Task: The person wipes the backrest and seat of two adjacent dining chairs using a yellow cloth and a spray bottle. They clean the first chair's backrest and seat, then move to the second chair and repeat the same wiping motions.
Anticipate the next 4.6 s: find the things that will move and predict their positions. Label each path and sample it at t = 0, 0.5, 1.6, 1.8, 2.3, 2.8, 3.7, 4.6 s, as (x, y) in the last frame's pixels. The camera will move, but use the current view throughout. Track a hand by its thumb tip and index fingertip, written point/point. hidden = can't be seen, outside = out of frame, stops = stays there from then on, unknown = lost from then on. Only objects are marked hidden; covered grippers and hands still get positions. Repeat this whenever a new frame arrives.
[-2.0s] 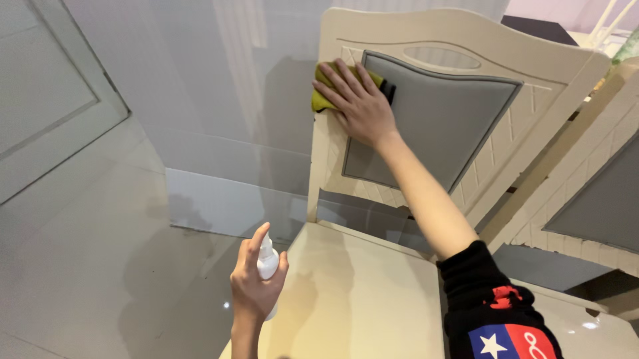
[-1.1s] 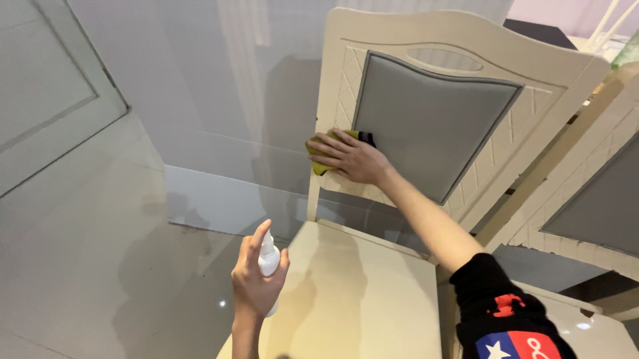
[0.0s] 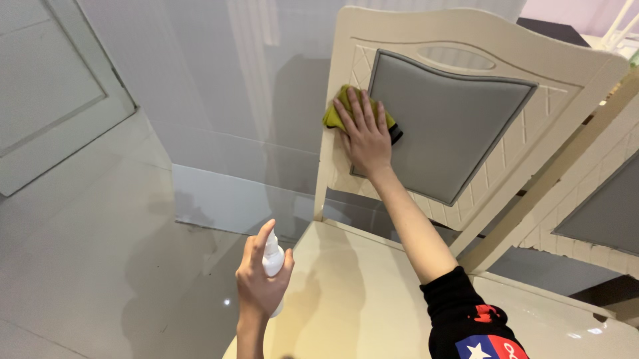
yellow cloth with black trim: (358, 114) (344, 144) (347, 163) (353, 148) (364, 133) (346, 159) (344, 171) (348, 153)
right hand: (339, 128)/(338, 100) (330, 163)/(318, 140) (352, 180)/(324, 177) (357, 164)/(325, 156) (347, 151)/(339, 123) (334, 175)/(320, 155) (351, 189)/(325, 186) (331, 169)/(322, 146)

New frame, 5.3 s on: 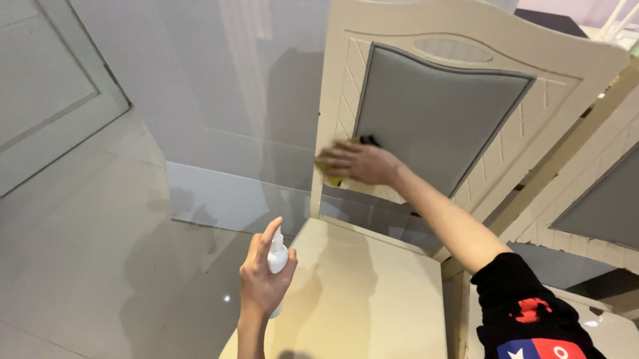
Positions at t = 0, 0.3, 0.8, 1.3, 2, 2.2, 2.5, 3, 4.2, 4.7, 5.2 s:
yellow cloth with black trim: (342, 161) (348, 127) (334, 175) (338, 149) (332, 178) (333, 159) (331, 177) (332, 181) (336, 181) (346, 121) (349, 128)
right hand: (347, 175)/(321, 172) (338, 148)/(318, 125) (331, 189)/(309, 175) (331, 165)/(310, 146) (333, 190)/(307, 182) (331, 173)/(307, 158) (331, 190)/(307, 176) (331, 192)/(306, 181) (337, 194)/(311, 184) (328, 147)/(317, 118) (340, 152)/(318, 129)

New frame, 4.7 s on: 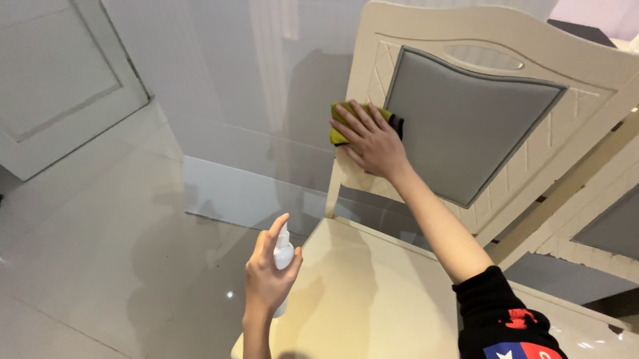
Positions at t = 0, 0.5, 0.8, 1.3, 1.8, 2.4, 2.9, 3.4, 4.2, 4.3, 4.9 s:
yellow cloth with black trim: (361, 123) (363, 129) (374, 86) (372, 129) (390, 67) (379, 121) (391, 30) (380, 83) (378, 69) (379, 67) (373, 50)
right hand: (342, 147)/(333, 119) (354, 153)/(332, 130) (351, 112)/(339, 80) (354, 154)/(342, 124) (370, 92)/(351, 62) (364, 144)/(345, 118) (369, 55)/(356, 17) (361, 104)/(345, 76) (351, 90)/(349, 55) (354, 93)/(350, 55) (344, 76)/(343, 36)

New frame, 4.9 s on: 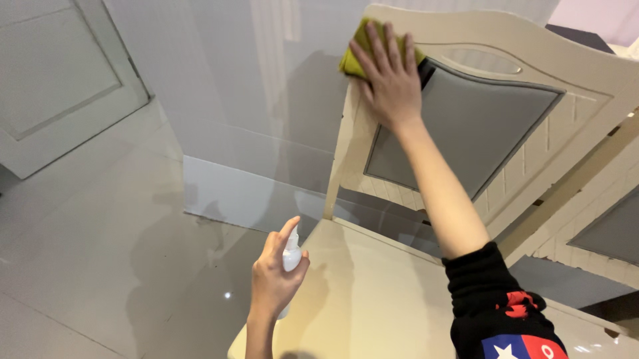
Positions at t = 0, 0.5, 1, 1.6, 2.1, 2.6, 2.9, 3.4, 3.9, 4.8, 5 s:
yellow cloth with black trim: (381, 54) (384, 77) (373, 116) (378, 89) (378, 109) (375, 133) (377, 138) (367, 140) (359, 122) (360, 132) (355, 169)
small white spray bottle: (291, 266) (303, 278) stops
left hand: (305, 255)/(296, 218) (320, 268)/(312, 230) stops
right hand: (352, 79)/(352, 40) (358, 100)/(350, 66) (353, 137)/(342, 109) (351, 111)/(346, 78) (352, 129)/(345, 99) (358, 154)/(347, 127) (358, 156)/(349, 130) (350, 159)/(340, 133) (344, 140)/(333, 112) (341, 152)/(333, 124) (343, 186)/(330, 163)

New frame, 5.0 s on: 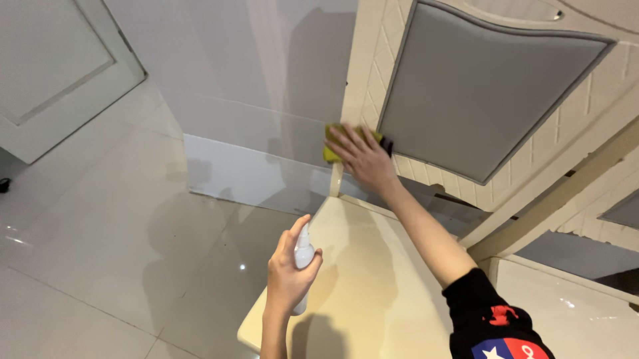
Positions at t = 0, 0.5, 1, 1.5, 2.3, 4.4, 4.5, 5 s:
yellow cloth with black trim: (353, 144) (382, 108) (392, 91) (409, 52) (424, 52) hidden (455, 23) (447, 42)
right hand: (341, 162)/(326, 139) (366, 131)/(347, 103) (373, 112)/(365, 80) (381, 80)/(377, 36) (398, 77)/(399, 35) unknown

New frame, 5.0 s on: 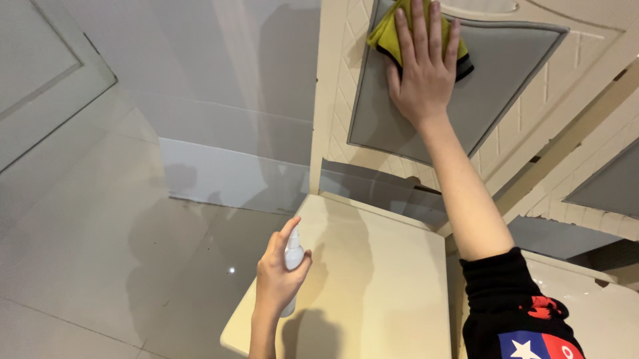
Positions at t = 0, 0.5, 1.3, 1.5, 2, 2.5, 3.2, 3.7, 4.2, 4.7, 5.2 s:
yellow cloth with black trim: (418, 39) (412, 46) (395, 86) (391, 99) (399, 48) (376, 77) (422, 36) (410, 108) (420, 82) (472, 105) (518, 82)
small white spray bottle: (293, 265) (292, 265) (298, 264) (301, 264) (303, 266) (315, 266) (308, 261) (306, 265) (307, 264) (336, 228) (370, 171)
left hand: (308, 254)/(297, 218) (307, 253)/(295, 216) (315, 252)/(303, 216) (316, 253)/(305, 216) (319, 255)/(309, 219) (331, 254)/(319, 219) (324, 252)/(312, 217) (322, 251)/(308, 217) (324, 252)/(311, 217) (356, 222)/(352, 184) (388, 163)/(386, 121)
right hand: (390, 57)/(403, 14) (388, 70)/(398, 26) (373, 107)/(377, 68) (371, 118)/(372, 83) (377, 78)/(372, 33) (356, 101)/(354, 61) (399, 68)/(401, 18) (393, 129)/(383, 94) (400, 105)/(401, 64) (458, 116)/(450, 85) (489, 108)/(492, 66)

